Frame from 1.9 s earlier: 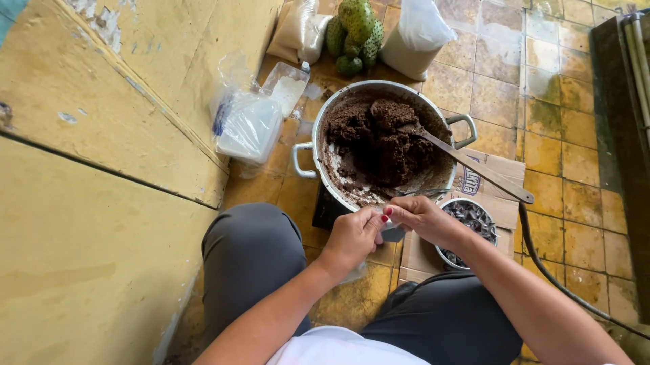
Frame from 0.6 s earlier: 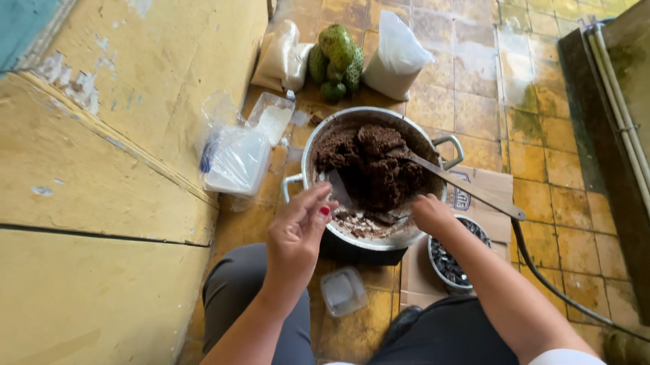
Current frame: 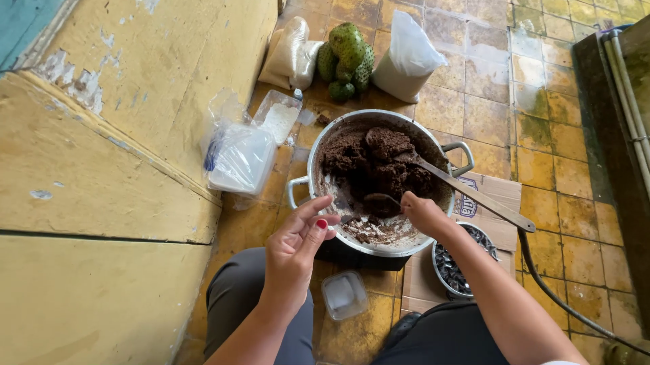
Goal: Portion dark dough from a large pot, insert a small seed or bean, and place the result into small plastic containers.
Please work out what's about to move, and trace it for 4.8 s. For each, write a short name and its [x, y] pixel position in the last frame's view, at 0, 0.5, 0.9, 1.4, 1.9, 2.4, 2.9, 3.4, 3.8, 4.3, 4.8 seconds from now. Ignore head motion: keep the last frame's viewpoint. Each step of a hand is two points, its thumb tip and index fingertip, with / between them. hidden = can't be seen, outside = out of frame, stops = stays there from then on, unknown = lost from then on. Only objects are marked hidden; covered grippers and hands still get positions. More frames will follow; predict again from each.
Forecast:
small metal spoon: [386, 203] [365, 183] [368, 191] [364, 201] [363, 198] [368, 205] [364, 206] [402, 187] [403, 207] [396, 215] [391, 218]
small clear plastic dough wrapper: [341, 200] [317, 209] [327, 203] [331, 203] [328, 204] [326, 201] [321, 186] [356, 197] [377, 208] [366, 213] [360, 212]
left hand: [325, 224]/[329, 199] [299, 225]/[307, 202] [313, 225]/[321, 203] [318, 225]/[325, 202] [313, 221]/[320, 200] [311, 220]/[318, 199] [304, 209]/[314, 187] [351, 211]/[355, 184] [368, 223]/[370, 193] [364, 225]/[365, 192] [356, 224]/[361, 194]
right hand: [408, 208]/[403, 210] [388, 201]/[375, 185] [380, 207]/[375, 199] [378, 216]/[369, 202] [382, 213]/[372, 200] [383, 225]/[376, 213] [386, 223]/[379, 212] [422, 219]/[409, 197] [416, 242]/[410, 218] [413, 256]/[410, 234] [409, 260]/[404, 239]

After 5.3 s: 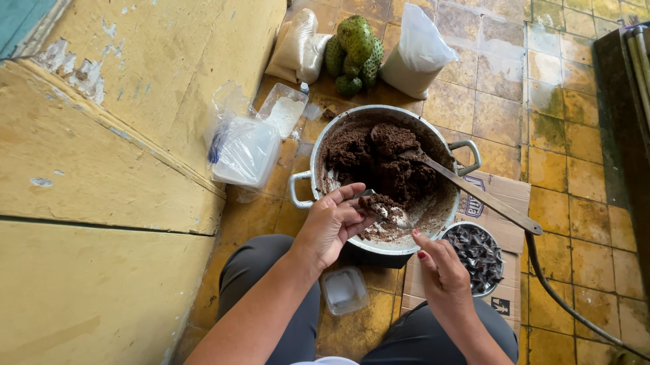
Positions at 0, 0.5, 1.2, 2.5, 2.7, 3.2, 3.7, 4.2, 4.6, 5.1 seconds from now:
small metal spoon: [400, 219] [407, 215] [408, 214] [402, 217] [407, 208] [413, 211] [405, 226] hidden hidden hidden
small clear plastic dough wrapper: [366, 206] [373, 206] [373, 212] [373, 214] [374, 212] [374, 208] [378, 207] [380, 208] [381, 214] [381, 220]
left hand: [360, 219]/[363, 189] [365, 221]/[368, 189] [364, 226]/[370, 193] [369, 227]/[375, 190] [369, 226]/[375, 190] [367, 223]/[372, 189] [362, 221]/[366, 185] [360, 202]/[372, 194] [363, 206]/[372, 204] [363, 208]/[371, 208]
right hand: [422, 259]/[416, 235] [445, 252]/[437, 229] [446, 244]/[429, 228] [447, 238]/[424, 224] [453, 235]/[431, 219] [459, 248]/[443, 225] [434, 234]/[418, 222] [394, 225]/[392, 211] [393, 229]/[391, 209] [395, 232]/[388, 207]

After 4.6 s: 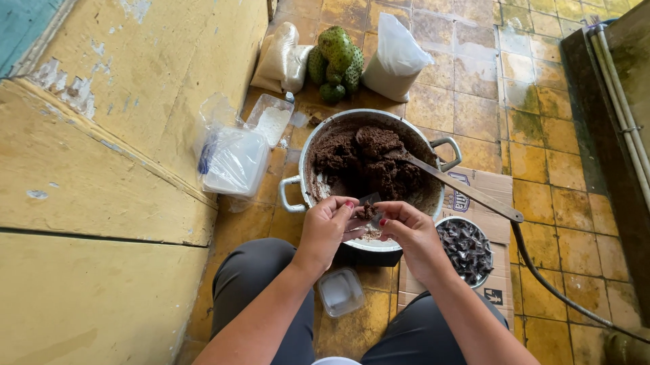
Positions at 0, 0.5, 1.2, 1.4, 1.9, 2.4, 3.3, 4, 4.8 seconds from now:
small clear plastic dough wrapper: [368, 211] [368, 217] [367, 213] [372, 213] [376, 215] [374, 218] [389, 237] [399, 247] [401, 255]
left hand: [350, 204]/[358, 202] [350, 206]/[357, 206] [353, 219]/[362, 197] [367, 223]/[370, 197] [376, 225]/[381, 207] [373, 223]/[377, 209] [381, 232]/[384, 226] [391, 254]/[398, 231] [395, 261]/[405, 245]
right hand: [379, 224]/[376, 206] [382, 227]/[373, 203] [389, 227]/[373, 206] [393, 226]/[380, 207] [394, 225]/[392, 217] [385, 230]/[389, 230] [396, 227]/[394, 227] [410, 224]/[405, 213] [409, 255]/[387, 220]

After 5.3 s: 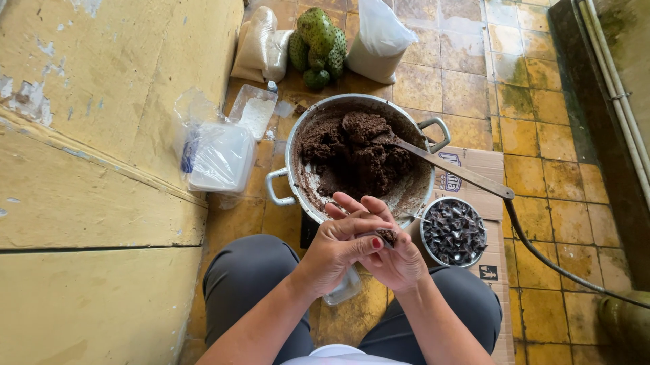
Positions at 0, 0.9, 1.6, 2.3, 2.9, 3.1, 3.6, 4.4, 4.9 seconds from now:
small clear plastic dough wrapper: [386, 237] [381, 235] [314, 230] [240, 283] [243, 339] [244, 344] [241, 340] [242, 351] [244, 352]
left hand: [384, 237]/[390, 222] [381, 236]/[384, 215] [304, 236]/[311, 215] [217, 294]/[235, 261] [227, 334]/[230, 328] [231, 338]/[236, 326] [230, 336]/[232, 319] [233, 348]/[233, 333] [235, 351]/[236, 336]
right hand: [408, 240]/[364, 199] [393, 229]/[362, 194] [324, 240]/[324, 228] [258, 275]/[253, 271] [245, 323]/[248, 325] [245, 332]/[248, 327] [251, 355]/[235, 334] outside/[240, 340] [252, 363]/[244, 342]

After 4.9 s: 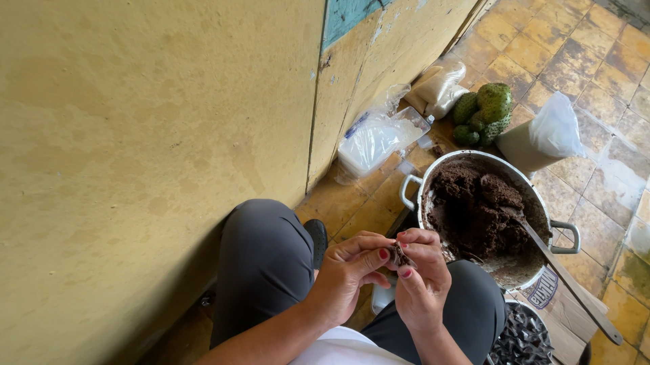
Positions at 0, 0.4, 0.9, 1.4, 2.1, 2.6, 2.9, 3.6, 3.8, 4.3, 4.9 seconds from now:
small clear plastic dough wrapper: [397, 258] [403, 266] [405, 269] [408, 268] [387, 261] [393, 257] [392, 256] [389, 259] [387, 259] [392, 255] [401, 262]
left hand: [386, 254]/[393, 245] [392, 263]/[398, 253] [397, 276]/[401, 266] [401, 275]/[402, 266] [379, 247]/[372, 234] [384, 265]/[387, 250] [383, 263]/[383, 255] [378, 254]/[384, 249] [381, 261]/[385, 252] [381, 255]/[382, 249] [387, 261]/[385, 239]
right hand: [406, 267]/[404, 250] [412, 275]/[409, 258] [410, 282]/[411, 268] [413, 276]/[414, 266] [401, 252]/[396, 251] [409, 257]/[405, 252] [405, 263]/[403, 255] [399, 262]/[398, 256] [400, 261]/[399, 254] [388, 270]/[405, 261] [410, 276]/[412, 258]

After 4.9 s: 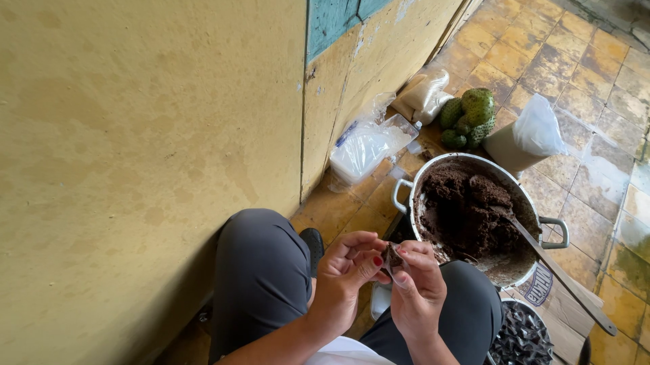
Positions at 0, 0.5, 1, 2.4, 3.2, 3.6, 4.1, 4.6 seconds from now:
left hand: [379, 259]/[376, 239] [383, 266]/[387, 256] [389, 274]/[389, 261] [389, 275]/[393, 263] [393, 273]/[393, 264] [390, 272]/[391, 262] [389, 263]/[390, 258] [387, 256]/[390, 249]
right hand: [401, 273]/[403, 255] [404, 276]/[404, 263] [403, 275]/[406, 266] [402, 279]/[408, 259] [407, 275]/[424, 262] [404, 273]/[421, 260] [400, 264]/[415, 259] [398, 258]/[412, 254]

